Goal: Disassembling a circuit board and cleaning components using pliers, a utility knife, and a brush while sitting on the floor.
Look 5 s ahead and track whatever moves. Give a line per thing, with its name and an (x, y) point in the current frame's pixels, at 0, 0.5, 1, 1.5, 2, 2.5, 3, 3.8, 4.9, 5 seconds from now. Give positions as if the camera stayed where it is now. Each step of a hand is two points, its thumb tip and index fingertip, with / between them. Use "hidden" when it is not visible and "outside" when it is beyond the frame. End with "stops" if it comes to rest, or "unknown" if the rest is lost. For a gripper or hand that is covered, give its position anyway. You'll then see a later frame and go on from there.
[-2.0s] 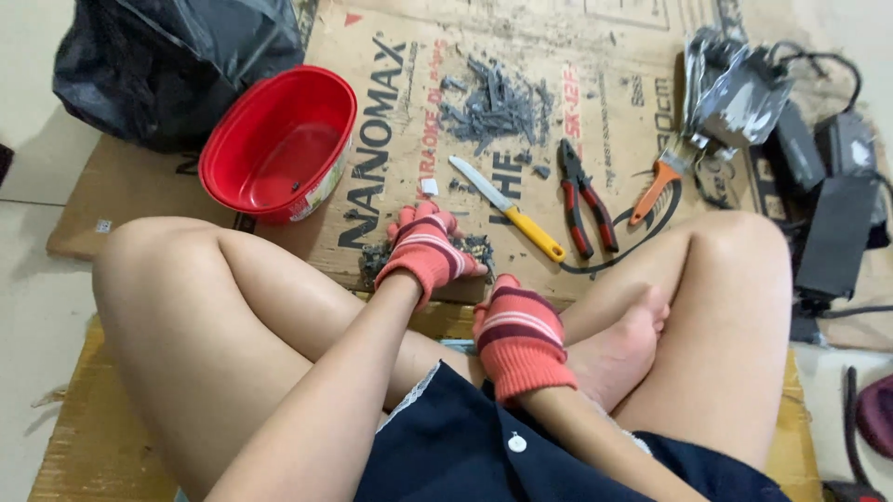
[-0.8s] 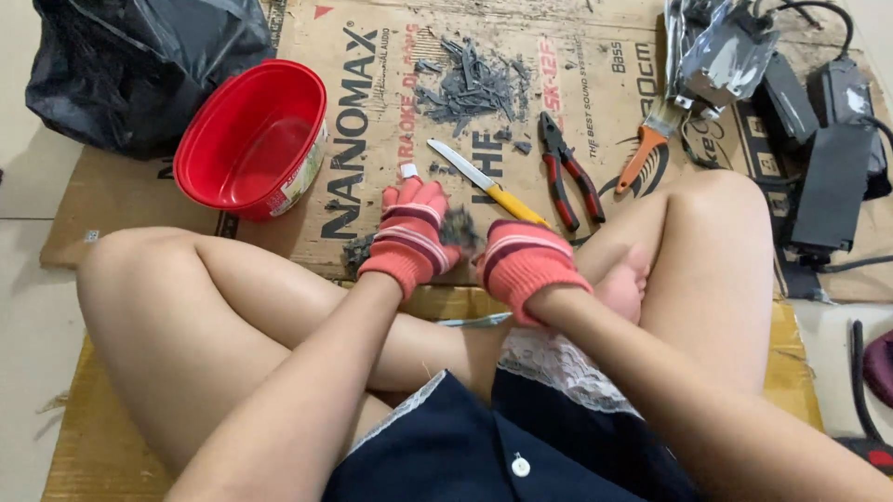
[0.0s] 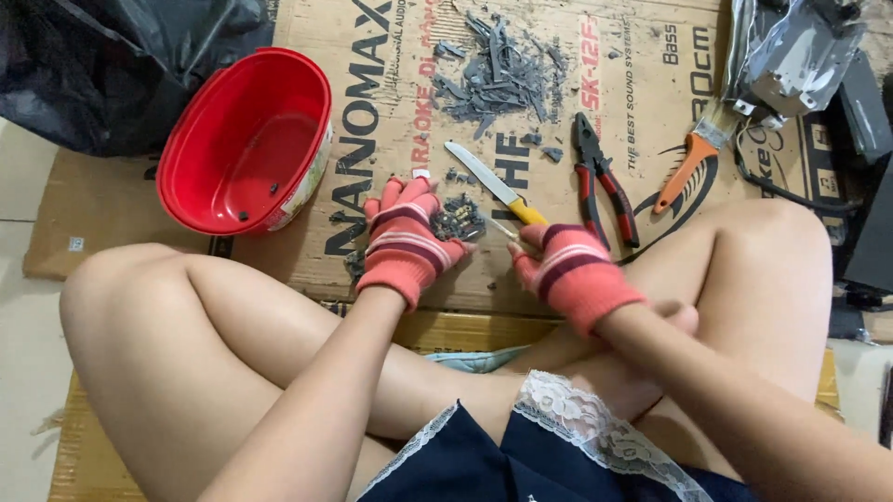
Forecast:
dark circuit board: (420, 238) (423, 244) (415, 241) (415, 237) (415, 237) (412, 237) (417, 243) (499, 189) (407, 229) (410, 232)
red and black pliers: (597, 176) (597, 176) (597, 176) (597, 176) (597, 176) (597, 176) (597, 176) (597, 176) (619, 169) (631, 168)
awl with wrapped wooden handle: (523, 244) (558, 202) (533, 222) (510, 212) (528, 216) (525, 237) (551, 187) (573, 178) (566, 185) (566, 185)
left hand: (463, 249)/(443, 216) (463, 252)/(437, 208) (468, 239)/(443, 209) (468, 236)/(440, 204) (465, 234)/(440, 204) (467, 231)/(439, 204) (464, 253)/(443, 207) (573, 245)/(505, 154) (420, 192)/(422, 209) (422, 195)/(433, 213)
right hand: (514, 256)/(513, 241) (560, 216)/(556, 199) (541, 242)/(528, 218) (530, 215)/(519, 222) (529, 223)/(520, 223) (510, 254)/(518, 232) (548, 203)/(554, 183) (571, 199)/(563, 207) (610, 177)/(621, 191) (625, 165)/(633, 186)

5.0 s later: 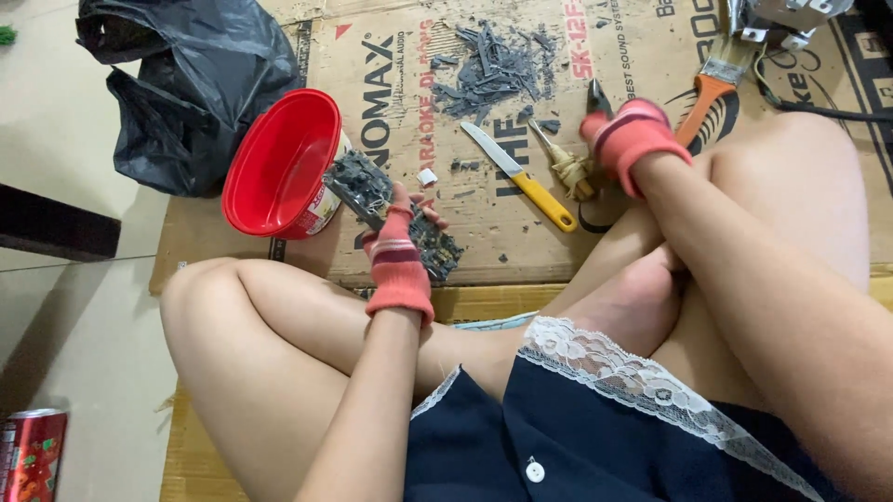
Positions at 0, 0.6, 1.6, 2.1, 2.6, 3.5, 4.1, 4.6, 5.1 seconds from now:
dark circuit board: (392, 216) (342, 199) (322, 169) (297, 186) (315, 172) (336, 176) (390, 188) (373, 189) (318, 205)
red and black pliers: (604, 125) (503, 245) (431, 297) (445, 272) (446, 285) (425, 290) (480, 323) (504, 304) (477, 281)
left hand: (394, 181)/(413, 198) (320, 175)/(363, 174) (305, 158)/(366, 165) (247, 169)/(321, 152) (269, 167)/(351, 143) (323, 175)/(363, 156) (383, 196)/(398, 161) (349, 177)/(412, 169) (277, 194)/(340, 175)
right hand: (594, 123)/(611, 143) (498, 231)/(528, 245) (449, 291)/(454, 298) (475, 286)/(478, 295) (490, 293)/(472, 298) (478, 303)/(461, 301) (468, 318)/(488, 309) (492, 295)/(501, 269) (482, 275)/(496, 264)

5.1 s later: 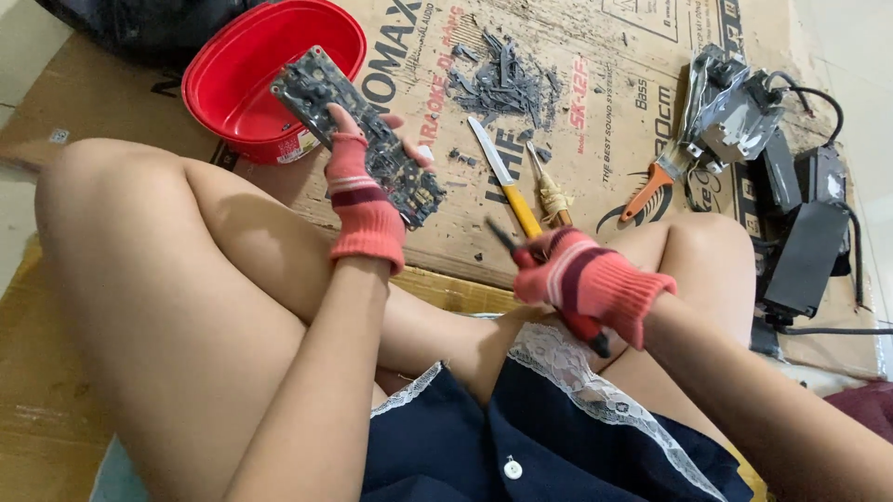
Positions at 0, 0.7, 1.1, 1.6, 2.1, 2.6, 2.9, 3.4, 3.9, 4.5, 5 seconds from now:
dark circuit board: (359, 137) (291, 129) (279, 139) (293, 148) (246, 127) (229, 133) (220, 128) (225, 129) (223, 127) (229, 133) (234, 139)
red and black pliers: (544, 279) (512, 204) (475, 170) (457, 185) stops
orange-handled paintbrush: (656, 181) (656, 181) (656, 181) (656, 181) (674, 162) (539, 184) (446, 179) (459, 123) (476, 133) (570, 219) (573, 209)
left hand: (321, 103)/(395, 117) (242, 102)/(331, 112) (214, 109)/(307, 113) (235, 108)/(317, 123) (172, 81)/(274, 94) (158, 97)/(256, 94) (149, 95)/(248, 90) (154, 92)/(252, 92) (152, 86)/(248, 90) (163, 90)/(255, 97) (170, 96)/(255, 103)
right hand: (518, 275)/(517, 269) (514, 226)/(509, 212) (476, 201)/(479, 178) (574, 158)/(584, 175) (627, 183)/(643, 167) (452, 184)/(453, 159) (426, 165)/(417, 154) (432, 125)/(425, 114) (465, 140)/(465, 128) (553, 238)/(534, 218) (571, 225)/(564, 202)

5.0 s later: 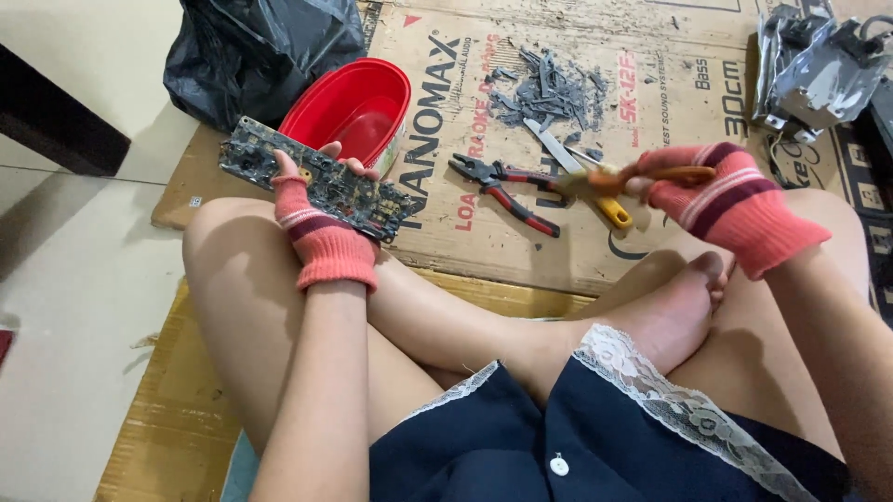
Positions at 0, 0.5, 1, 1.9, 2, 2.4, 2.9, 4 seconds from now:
dark circuit board: (315, 179) (322, 174) (329, 174) (340, 169) (341, 170) (343, 169) (346, 150) (362, 140)
red and black pliers: (507, 188) (507, 188) (507, 188) (505, 175) (502, 177) (528, 163) (495, 248) (491, 263)
orange-handled paintbrush: (621, 180) (605, 154) (563, 141) (671, 154) stops
left hand: (268, 155)/(327, 147) (273, 150)/(336, 141) (277, 144)/(340, 143) (306, 134)/(362, 142) (307, 136)/(362, 143) (307, 136)/(364, 144) (311, 124)/(370, 121) (340, 130)/(407, 138)
right hand: (633, 199)/(622, 178) (613, 169)/(600, 145) (578, 154)/(567, 136) (505, 214)/(526, 176) (509, 214)/(528, 178) (539, 177)/(531, 180) (522, 259)/(551, 271) (512, 257)/(507, 274)

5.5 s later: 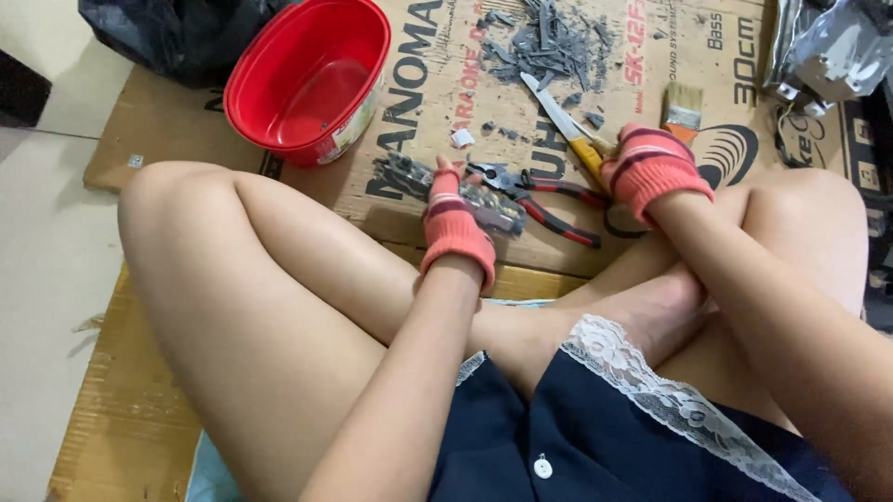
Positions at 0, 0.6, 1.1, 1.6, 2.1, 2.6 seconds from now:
dark circuit board: (449, 195) (478, 209) (469, 211) (467, 200) (469, 202) (465, 212)
awl with wrapped wooden handle: (610, 146) (626, 152) (622, 154) (617, 171) (605, 183) (582, 231)
left hand: (434, 155)/(460, 178) (487, 181)/(491, 198) (489, 261)/(514, 183) (503, 239)/(510, 175) (510, 238)/(500, 180) (507, 242)/(503, 188)
right hand: (622, 145)/(638, 157) (617, 157)/(644, 171) (622, 168)/(634, 154) (619, 184)/(623, 173) (618, 201)/(610, 179) (596, 249)/(575, 230)

